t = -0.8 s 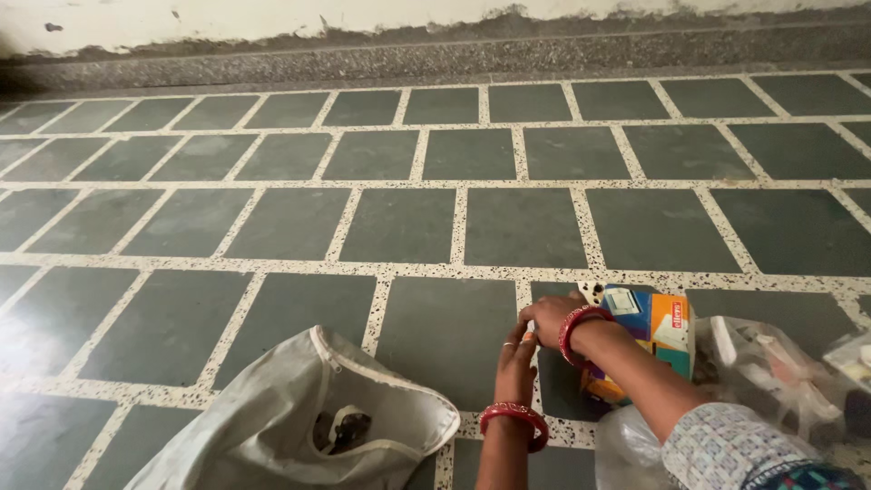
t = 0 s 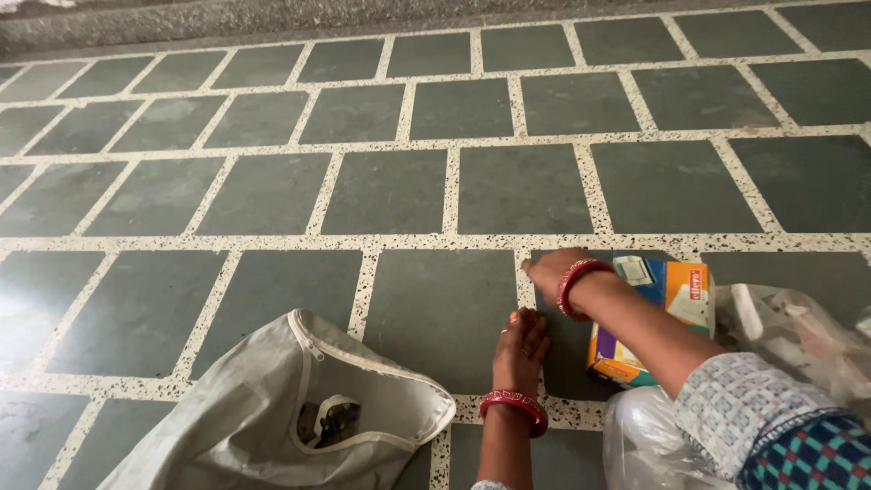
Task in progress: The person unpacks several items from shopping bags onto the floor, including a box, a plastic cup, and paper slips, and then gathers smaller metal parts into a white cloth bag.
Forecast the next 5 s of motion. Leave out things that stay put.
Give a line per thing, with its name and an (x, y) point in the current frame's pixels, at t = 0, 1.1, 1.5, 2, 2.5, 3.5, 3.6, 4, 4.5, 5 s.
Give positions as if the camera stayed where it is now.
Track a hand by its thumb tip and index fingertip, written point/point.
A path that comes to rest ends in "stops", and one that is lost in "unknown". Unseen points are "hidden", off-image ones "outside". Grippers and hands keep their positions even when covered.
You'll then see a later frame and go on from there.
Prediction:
white cloth zipper bag: (265, 429) (265, 429) (265, 429) (265, 429) (267, 456) (277, 464) (277, 464) (275, 463) (274, 462) (282, 447)
small white electrical socket piece: hidden (498, 471) (491, 462) (393, 365) (378, 384) (378, 384) hidden hidden hidden hidden
left hand: (513, 318)/(526, 310) (483, 468)/(483, 461) (484, 470)/(488, 455) (412, 375)/(401, 369) (382, 488)/(378, 458) (313, 364)/(309, 351) (318, 364)/(314, 352) (326, 365)/(327, 357) (310, 343)/(335, 353) (344, 343)/(344, 362)
right hand: (549, 277)/(536, 266) (505, 462)/(479, 435) (510, 451)/(499, 432) (435, 356)/(413, 342) (425, 400)/(405, 381) (377, 353)/(369, 342) (370, 348)/(358, 329) (345, 338)/(330, 321) (333, 338)/(335, 324) (335, 389)/(345, 366)

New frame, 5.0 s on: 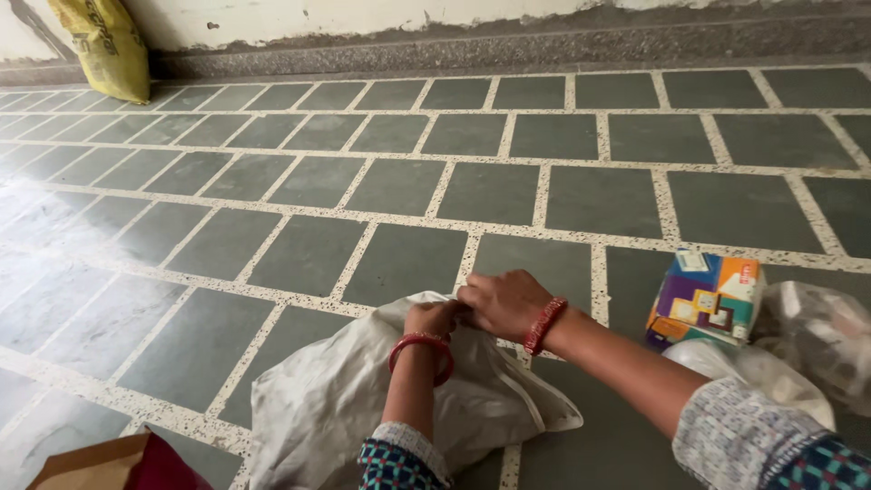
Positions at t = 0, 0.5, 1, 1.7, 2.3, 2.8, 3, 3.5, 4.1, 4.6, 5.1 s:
white cloth zipper bag: (381, 402) (393, 418) (393, 425) (399, 422) (358, 405) (379, 392) (369, 389) (379, 388) (411, 388) stops
knotted white plastic bag: (755, 381) (755, 381) (755, 381) (755, 381) (755, 381) (755, 381) (755, 381) (755, 381) (755, 381) (712, 408) (629, 403)
left hand: (460, 304)/(457, 319) (485, 300)/(470, 318) (483, 293)/(474, 299) (504, 301)/(489, 309) (403, 276)/(399, 294) (495, 315)/(495, 309) (466, 296)/(469, 290) (475, 291)/(477, 280) (661, 401)/(625, 363) (650, 425)/(629, 389) (593, 411)/(561, 373)
right hand: (467, 318)/(473, 307) (497, 310)/(500, 307) (502, 315)/(502, 308) (530, 335)/(529, 328) (556, 374)/(546, 367) (530, 330)/(528, 317) (534, 341)/(529, 335) (547, 365)/(535, 358) (747, 376)/(764, 364) (709, 397)/(713, 378) (637, 378)/(637, 366)

